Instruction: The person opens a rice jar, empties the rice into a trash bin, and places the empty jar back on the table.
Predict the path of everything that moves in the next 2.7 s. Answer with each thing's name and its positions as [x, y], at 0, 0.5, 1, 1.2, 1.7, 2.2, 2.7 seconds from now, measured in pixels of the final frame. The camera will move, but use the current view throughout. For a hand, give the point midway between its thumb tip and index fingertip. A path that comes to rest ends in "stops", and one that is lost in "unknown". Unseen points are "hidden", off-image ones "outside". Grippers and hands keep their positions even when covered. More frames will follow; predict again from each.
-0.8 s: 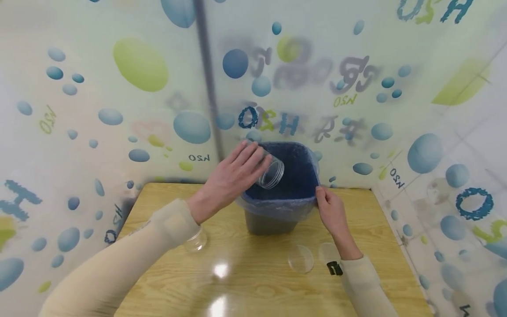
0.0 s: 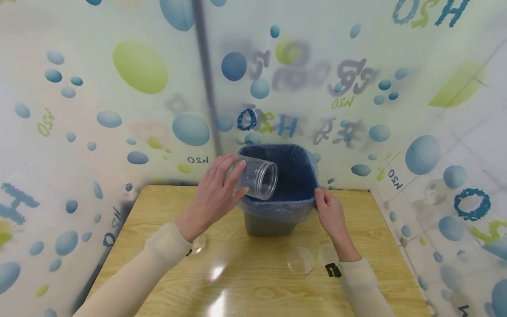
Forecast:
clear plastic jar: [254, 176] [241, 197] [220, 222] [217, 228] [225, 244] [231, 247] [230, 247]
left hand: [242, 176] [232, 194] [219, 218] [216, 224] [223, 243] [224, 247] [223, 248]

